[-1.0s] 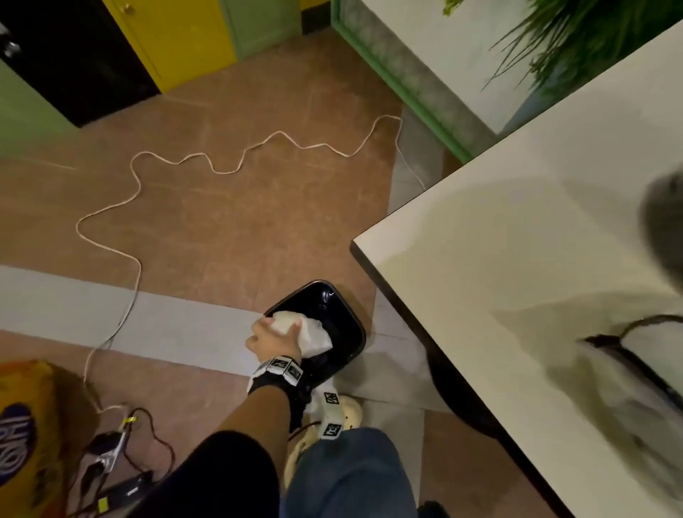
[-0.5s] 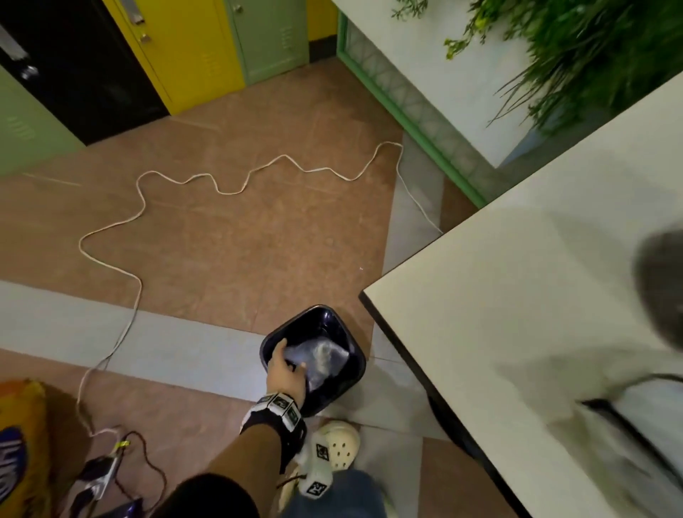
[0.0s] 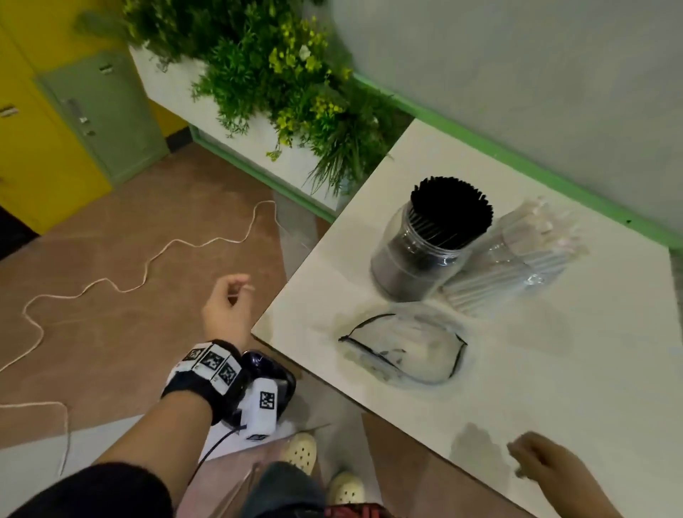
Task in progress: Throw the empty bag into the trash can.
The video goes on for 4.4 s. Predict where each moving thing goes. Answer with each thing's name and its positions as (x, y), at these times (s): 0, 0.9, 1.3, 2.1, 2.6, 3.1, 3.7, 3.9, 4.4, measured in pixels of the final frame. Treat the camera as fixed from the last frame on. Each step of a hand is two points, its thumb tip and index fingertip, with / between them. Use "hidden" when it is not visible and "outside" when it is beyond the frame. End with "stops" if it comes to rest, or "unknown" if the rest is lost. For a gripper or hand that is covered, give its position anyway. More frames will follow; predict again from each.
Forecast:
translucent Dazy zip bag: (406, 345) (443, 336) (478, 352) (511, 373) (467, 361) (434, 379) (436, 370) (444, 377) (432, 391)

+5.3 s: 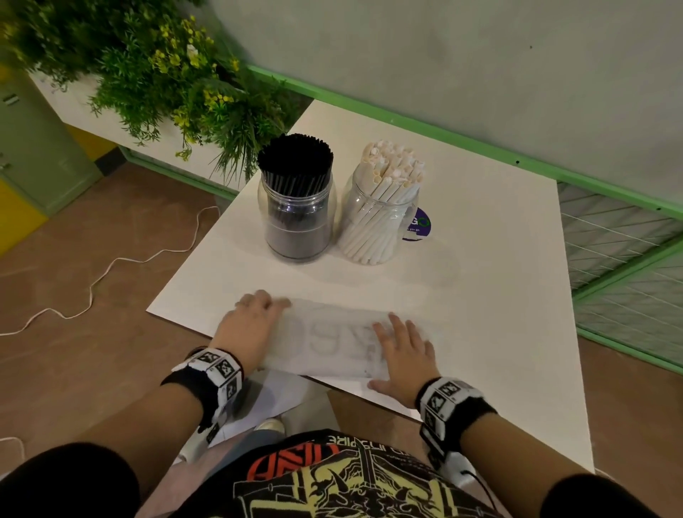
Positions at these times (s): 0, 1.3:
translucent Dazy zip bag: (329, 340) (346, 302)
left hand: (261, 336)/(284, 305) (360, 290)/(348, 278)
right hand: (367, 382)/(376, 322) (343, 315)/(358, 300)

